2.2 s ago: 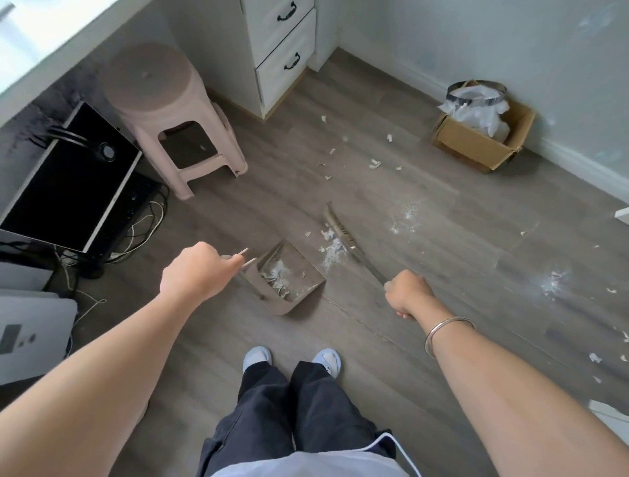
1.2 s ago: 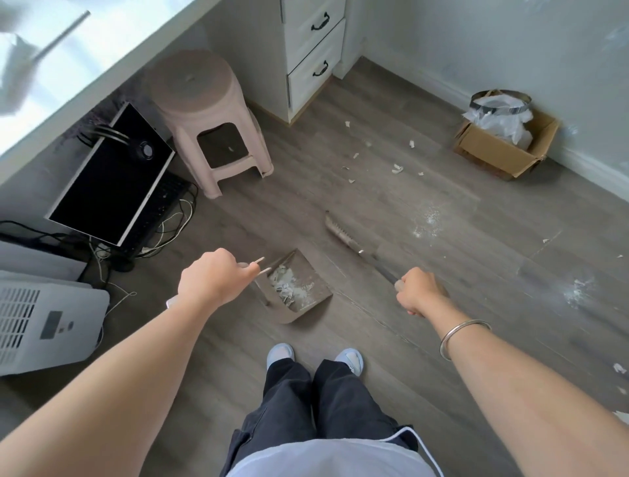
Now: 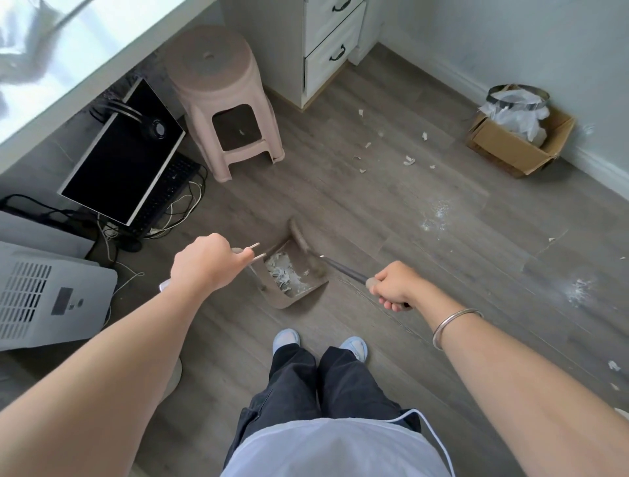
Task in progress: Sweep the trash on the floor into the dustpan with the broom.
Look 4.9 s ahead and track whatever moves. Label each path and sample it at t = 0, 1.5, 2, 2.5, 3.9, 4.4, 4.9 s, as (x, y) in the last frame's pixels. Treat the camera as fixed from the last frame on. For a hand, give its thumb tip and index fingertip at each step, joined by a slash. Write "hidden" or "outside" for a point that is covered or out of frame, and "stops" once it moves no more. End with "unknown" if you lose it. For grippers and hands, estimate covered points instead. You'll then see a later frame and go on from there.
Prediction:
beige long-handled dustpan: (288, 273) (181, 252) (274, 213) (363, 139) outside outside outside
beige broom with metal handle: (322, 258) (277, 263) (345, 230) (418, 155) (411, 27) (442, 27) (468, 72)
left hand: (246, 248)/(222, 266) (128, 225)/(109, 263) (227, 175)/(205, 204) (322, 109)/(307, 135) outside outside outside
right hand: (377, 287)/(374, 286) (350, 290)/(344, 286) (419, 258)/(423, 255) (480, 167)/(477, 176) (459, 38)/(459, 42) (491, 43)/(489, 50) (507, 99)/(501, 105)

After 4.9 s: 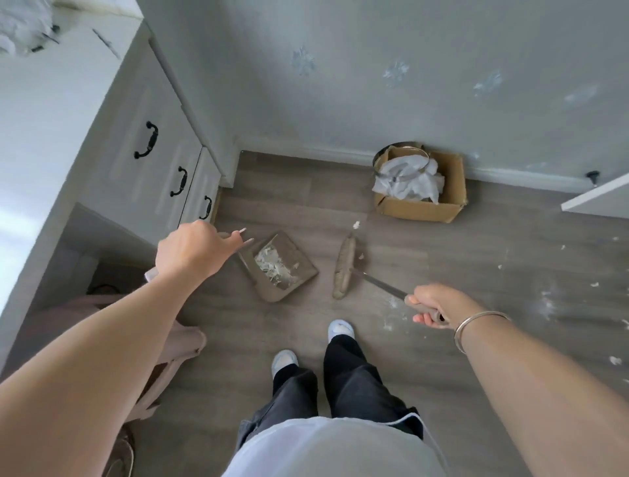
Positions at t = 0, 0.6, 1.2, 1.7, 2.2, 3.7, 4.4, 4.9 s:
beige long-handled dustpan: (277, 267) (291, 282) (306, 252) (319, 248) (318, 270) (372, 326) (406, 364) (410, 363)
beige broom with metal handle: (356, 271) (374, 271) (364, 219) (396, 245) (408, 331) (463, 341) (496, 388) (459, 376)
left hand: (236, 230)/(213, 256) (261, 229)/(231, 255) (262, 216)/(236, 241) (295, 206)/(262, 226) (304, 225)/(275, 241) (368, 275)/(341, 287) (391, 313)/(358, 320) (395, 316)/(370, 328)
right hand: (416, 304)/(412, 305) (432, 309)/(437, 318) (392, 258)/(393, 261) (429, 295)/(436, 304) (439, 397)/(446, 414) (536, 433)/(544, 460) (521, 459)/(517, 463) (498, 440)/(497, 451)

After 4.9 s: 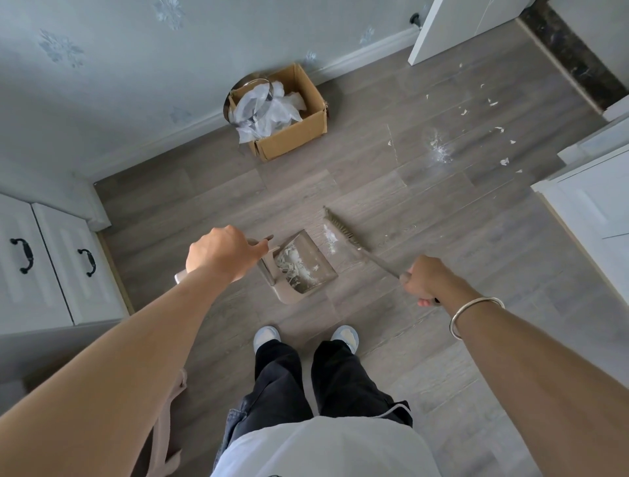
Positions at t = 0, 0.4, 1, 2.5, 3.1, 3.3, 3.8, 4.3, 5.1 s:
beige long-handled dustpan: (297, 268) (288, 278) (264, 279) (224, 289) (161, 298) (127, 300) (107, 315) (92, 320) (104, 302)
beige broom with metal handle: (361, 250) (324, 258) (343, 255) (259, 255) (269, 243) (261, 252) (230, 266) (182, 266) (145, 264)
left hand: (264, 238)/(242, 262) (259, 245)/(234, 271) (219, 260)/(189, 288) (167, 265)/(140, 296) (62, 299)/(23, 342) (42, 305)/outside (30, 315)/outside (20, 312)/outside (21, 281)/outside
right hand: (408, 277)/(414, 285) (419, 274)/(424, 273) (386, 288)/(389, 288) (332, 269)/(330, 253) (309, 265)/(315, 262) (304, 272)/(310, 268) (263, 289)/(268, 288) (238, 269)/(243, 263) (222, 266)/(233, 253)

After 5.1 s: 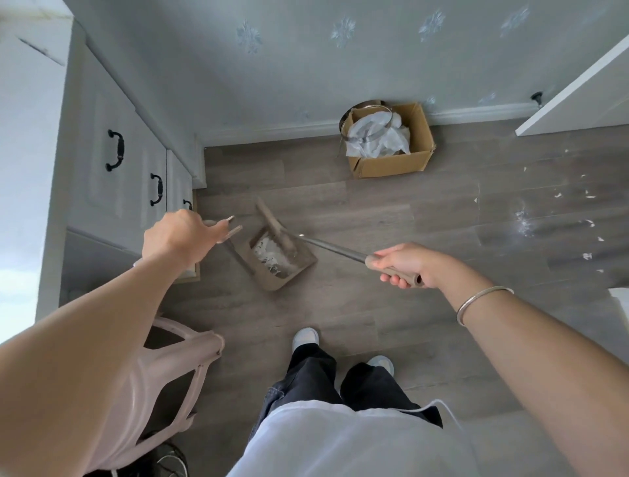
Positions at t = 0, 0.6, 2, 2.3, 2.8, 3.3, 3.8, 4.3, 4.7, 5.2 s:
beige long-handled dustpan: (274, 258) (366, 227) (597, 221) (599, 177) (620, 127) (621, 113) outside (623, 112) (623, 106) outside
beige broom with metal handle: (300, 237) (457, 244) (623, 276) outside outside outside (617, 118) (622, 147) outside outside
left hand: (226, 217)/(198, 248) (347, 172)/(324, 191) (594, 159)/(564, 168) (600, 114)/(562, 121) (609, 78)/(579, 83) (599, 69)/(580, 79) (605, 71)/(594, 75) (612, 66)/(584, 70) (625, 61)/(589, 60) outside/(618, 42)
right hand: (370, 262)/(372, 254) (518, 304)/(528, 310) outside outside outside outside outside outside outside outside

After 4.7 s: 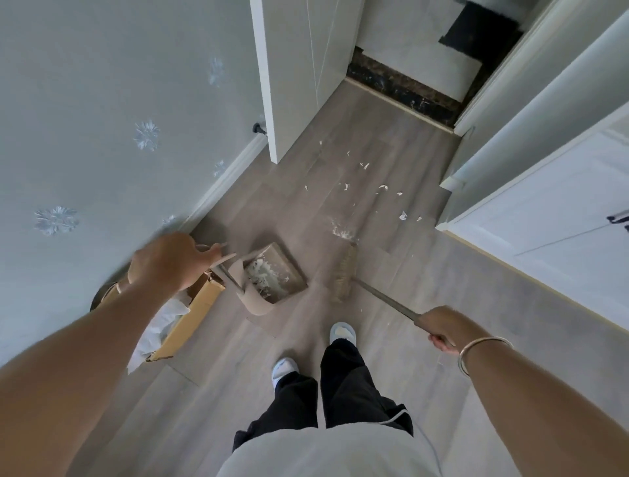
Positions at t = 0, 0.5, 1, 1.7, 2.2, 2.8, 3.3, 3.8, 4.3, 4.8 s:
beige long-handled dustpan: (267, 279) (273, 239) (279, 165) (260, 115) (279, 112) (285, 105) (302, 83) (326, 56) (334, 50) (333, 56)
beige broom with metal handle: (356, 281) (341, 213) (319, 138) (309, 124) (334, 158) (353, 152) (350, 75) (337, 53) (359, 68) (382, 111)
left hand: (223, 241)/(185, 273) (232, 197)/(199, 224) (237, 137)/(209, 160) (229, 84)/(197, 89) (257, 77)/(230, 80) (277, 61)/(247, 61) (277, 46)/(248, 56) (287, 37)/(264, 32) (305, 28)/(277, 24) (322, 22)/(299, 25)
right hand: (420, 325)/(428, 329) (397, 251)/(409, 262) (357, 174)/(364, 181) (335, 168)/(335, 168) (360, 207)/(360, 207) (406, 193)/(409, 179) (376, 114)/(380, 119) (364, 82)/(367, 86) (382, 104)/(384, 102) (385, 152)/(385, 150)

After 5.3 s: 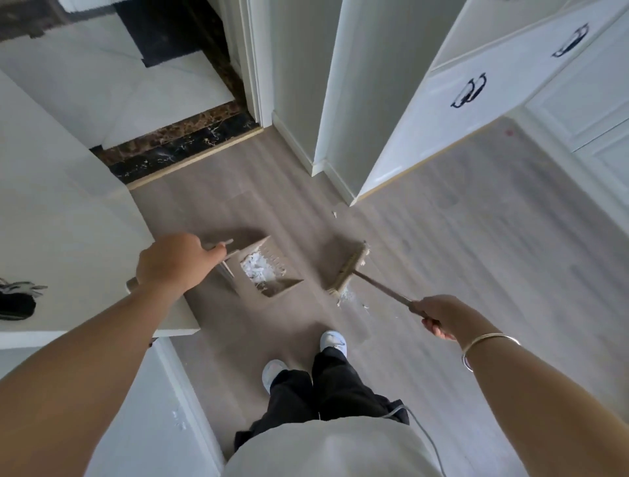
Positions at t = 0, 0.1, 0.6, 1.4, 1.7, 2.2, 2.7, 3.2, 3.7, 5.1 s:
beige long-handled dustpan: (261, 271) (269, 270) (303, 246) (331, 228) (335, 237) (348, 256) (348, 251) (345, 259) (320, 300) (352, 312)
beige broom with metal handle: (357, 273) (359, 264) (344, 201) (394, 229) (408, 257) (431, 242) (456, 252) (436, 271) (402, 307) (405, 316)
left hand: (222, 239)/(195, 259) (229, 235)/(201, 251) (253, 217)/(231, 235) (295, 198)/(271, 212) (305, 206)/(280, 219) (312, 213)/(285, 226) (309, 212)/(283, 224) (306, 224)/(278, 235) (295, 255)/(264, 262) (315, 274)/(290, 287)
right hand: (416, 312)/(422, 318) (416, 300)/(423, 302) (387, 236)/(392, 241) (442, 280)/(451, 286) (458, 311)/(466, 317) (478, 299)/(489, 316) (501, 289)/(502, 299) (476, 318)/(479, 320) (452, 368)/(450, 372) (441, 365)/(441, 377)

